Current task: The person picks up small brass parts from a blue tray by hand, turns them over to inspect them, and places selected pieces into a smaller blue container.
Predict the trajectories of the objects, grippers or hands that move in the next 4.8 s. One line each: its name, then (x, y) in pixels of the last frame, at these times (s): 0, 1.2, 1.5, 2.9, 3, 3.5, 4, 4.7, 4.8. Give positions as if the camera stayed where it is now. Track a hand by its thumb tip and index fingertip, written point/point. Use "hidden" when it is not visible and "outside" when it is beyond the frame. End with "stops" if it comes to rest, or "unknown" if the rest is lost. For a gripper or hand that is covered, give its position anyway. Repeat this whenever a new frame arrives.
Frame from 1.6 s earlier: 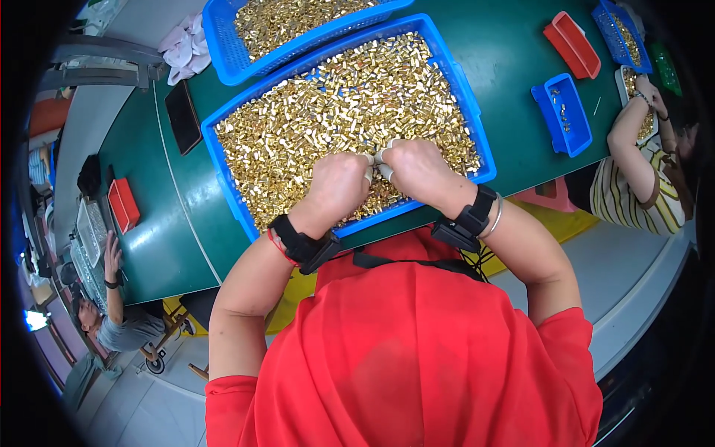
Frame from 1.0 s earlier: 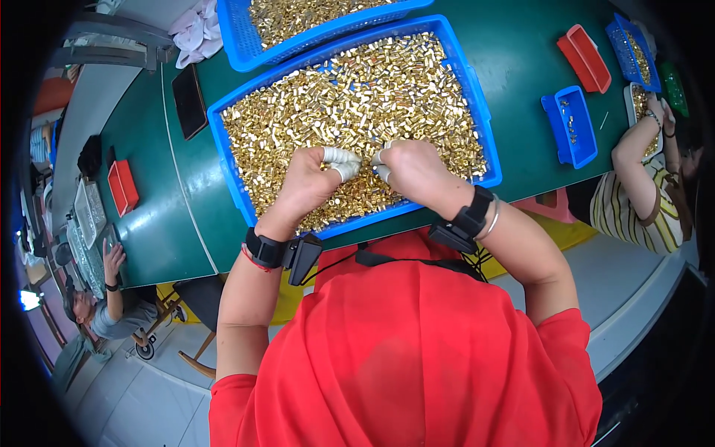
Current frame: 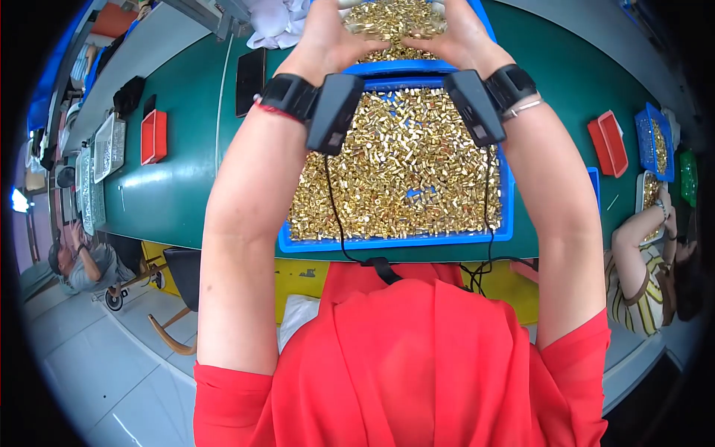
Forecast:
left hand: (355, 2)/(360, 8) (380, 188)/(382, 183) (376, 180)/(380, 179) (371, 157)/(373, 152) (374, 156)/(377, 151) (373, 158)/(376, 153) (355, 153)/(363, 157) (374, 172)/(375, 167) (374, 172)/(376, 167)
right hand: outside (408, 188)/(412, 188) (416, 182)/(412, 178) (407, 170)/(409, 169) (412, 166)/(410, 167) (394, 153)/(394, 150) (389, 155)/(392, 154) (404, 175)/(410, 173) (403, 177)/(409, 175)

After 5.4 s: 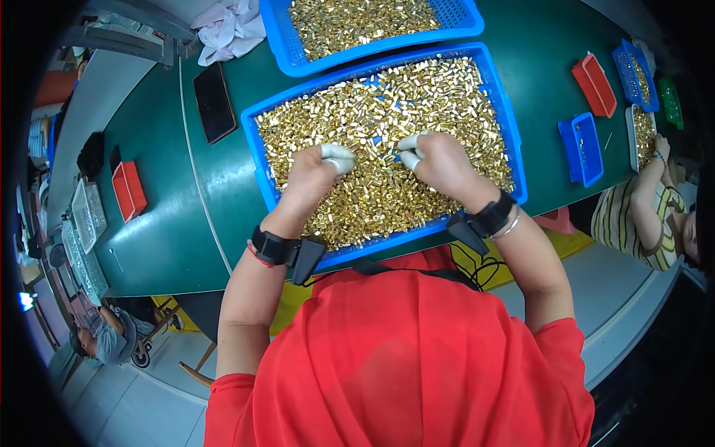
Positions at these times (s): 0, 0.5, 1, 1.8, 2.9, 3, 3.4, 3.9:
left hand: (343, 160)/(351, 160) (379, 158)/(378, 154) (339, 147)/(341, 138) (350, 182)/(350, 174) (351, 176)/(344, 164) (349, 175)/(344, 169) stops
right hand: (409, 155)/(406, 150) (414, 142)/(410, 142) (374, 133)/(374, 128) (381, 180)/(383, 174) (376, 170)/(377, 162) (374, 172)/(374, 161) (376, 170)/(376, 160) (368, 171)/(373, 169)

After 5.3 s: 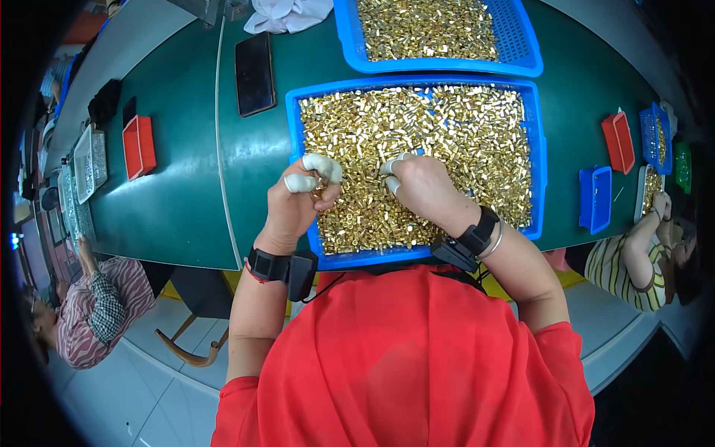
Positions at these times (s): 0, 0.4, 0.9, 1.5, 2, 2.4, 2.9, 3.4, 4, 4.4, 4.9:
left hand: (348, 183)/(353, 177) (350, 179)/(348, 167) (356, 179)/(354, 165) (343, 173)/(345, 166) (322, 170)/(331, 166) (341, 182)/(339, 179) (344, 179)/(341, 178) (347, 181)/(343, 179) (334, 170)/(340, 165) (359, 163)/(354, 158) (358, 173)/(351, 168)
right hand: (388, 175)/(388, 170) (394, 171)/(388, 165) (378, 172)/(374, 166) (369, 175)/(367, 172) (368, 180)/(370, 176) (370, 178)/(371, 177) (369, 178)/(372, 179) (369, 180)/(373, 180) (387, 162)/(387, 165) (382, 149)/(379, 145) (379, 156)/(374, 150)

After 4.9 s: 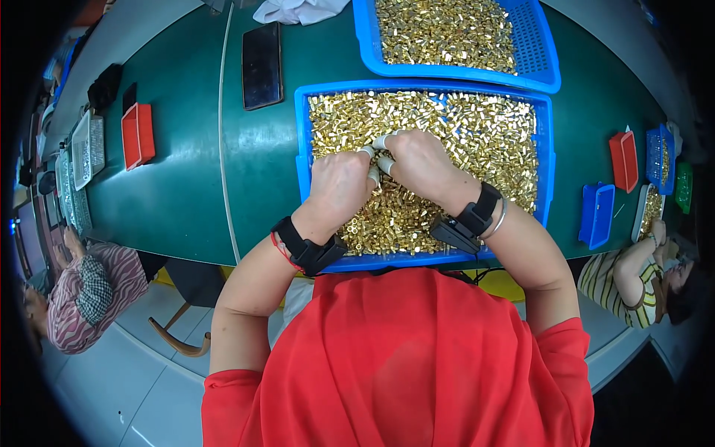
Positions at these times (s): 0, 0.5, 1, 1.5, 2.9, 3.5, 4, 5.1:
handful of small brass parts: hidden hidden (327, 191) hidden (334, 206) hidden hidden hidden
handful of small brass parts: hidden hidden (458, 179) hidden (426, 208) hidden hidden (440, 156)
left hand: (367, 174)/(361, 168) (372, 171)/(361, 167) (349, 183)/(356, 177) (368, 193)/(369, 186) (334, 196)/(352, 189) (344, 166)/(345, 165) (349, 168)/(354, 161) (338, 170)/(345, 168)
right hand: (390, 158)/(384, 151) (387, 156)/(385, 153) (411, 170)/(408, 168) (402, 197)/(408, 193) (423, 198)/(410, 195) (384, 173)/(386, 171) (388, 171)/(390, 167) (397, 143)/(393, 137)

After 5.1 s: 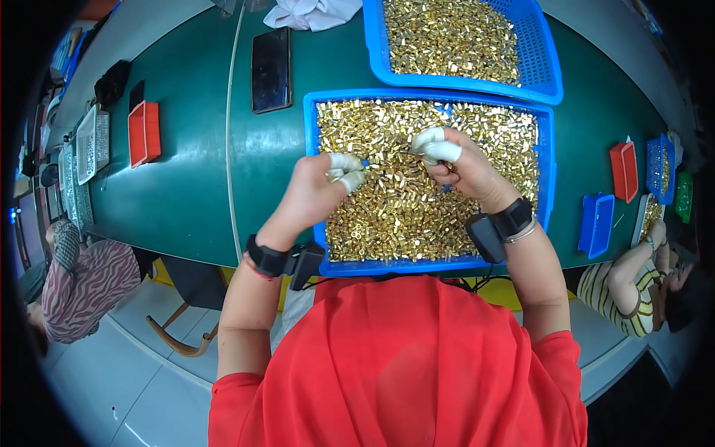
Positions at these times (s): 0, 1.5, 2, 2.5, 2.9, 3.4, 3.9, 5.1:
handful of small brass parts: hidden hidden hidden hidden (278, 160) hidden hidden (286, 178)
handful of small brass parts: (442, 164) hidden hidden hidden hidden (410, 160) hidden hidden
left hand: (343, 176)/(349, 174) (323, 144)/(322, 145) (324, 147)/(325, 147) (325, 143)/(325, 141) (281, 134)/(293, 132) (348, 166)/(345, 163) (337, 164)/(344, 151) (297, 160)/(309, 152)
right hand: (401, 151)/(397, 145) (353, 135)/(351, 129) (354, 132)/(354, 128) (361, 135)/(361, 132) (361, 137)/(359, 137) (398, 142)/(391, 150) (367, 168)/(366, 163) (376, 173)/(375, 168)

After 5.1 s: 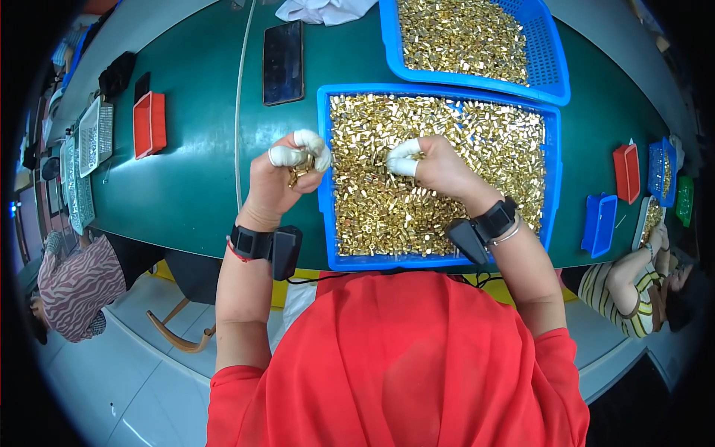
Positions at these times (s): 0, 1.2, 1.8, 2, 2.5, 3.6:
handful of small brass parts: (299, 170) hidden hidden (334, 180) (454, 27) hidden
handful of small brass parts: hidden hidden hidden (513, 174) (496, 30) hidden
left hand: (312, 152)/(323, 144) (347, 184)/(351, 186) (376, 196)/(389, 206) (348, 138)/(370, 151) outside (356, 233)/(348, 216)
right hand: (387, 167)/(386, 162) (382, 175)/(379, 169) (402, 205)/(398, 192) (505, 140)/(494, 141) (517, 1)/outside (385, 221)/(375, 207)

